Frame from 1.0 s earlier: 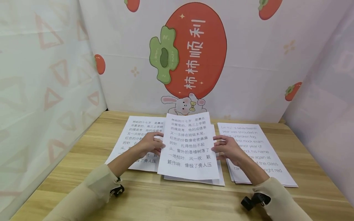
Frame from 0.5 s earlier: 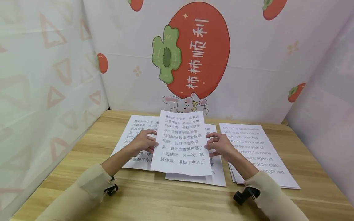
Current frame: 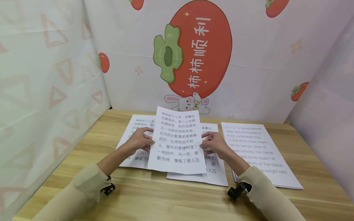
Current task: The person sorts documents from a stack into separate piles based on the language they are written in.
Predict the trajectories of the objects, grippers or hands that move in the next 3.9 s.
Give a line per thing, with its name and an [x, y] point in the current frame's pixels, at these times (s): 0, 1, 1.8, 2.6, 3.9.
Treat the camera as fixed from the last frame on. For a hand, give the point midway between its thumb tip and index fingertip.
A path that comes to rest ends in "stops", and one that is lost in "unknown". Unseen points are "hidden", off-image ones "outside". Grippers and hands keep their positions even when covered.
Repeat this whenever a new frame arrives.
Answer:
white sheet with Chinese text: [178, 139] [159, 137] [146, 134] [144, 139] [144, 139]
left hand: [153, 138] [137, 132] [123, 130] [122, 132] [160, 141]
right hand: [201, 143] [182, 139] [172, 139] [169, 142] [198, 146]

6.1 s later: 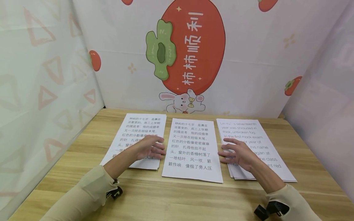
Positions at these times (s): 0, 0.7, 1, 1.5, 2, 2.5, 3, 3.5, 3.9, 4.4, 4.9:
white sheet with Chinese text: [192, 147] [192, 148] [192, 149] [192, 151] [192, 152] [192, 152] [187, 147] [174, 141] [164, 136] [153, 132] [143, 134]
left hand: [163, 142] [165, 142] [167, 142] [169, 146] [170, 145] [170, 147] [164, 141] [152, 135] [141, 132] [128, 130] [119, 131]
right hand: [225, 144] [224, 143] [222, 144] [216, 148] [214, 149] [214, 147] [210, 143] [197, 137] [187, 133] [176, 133] [171, 131]

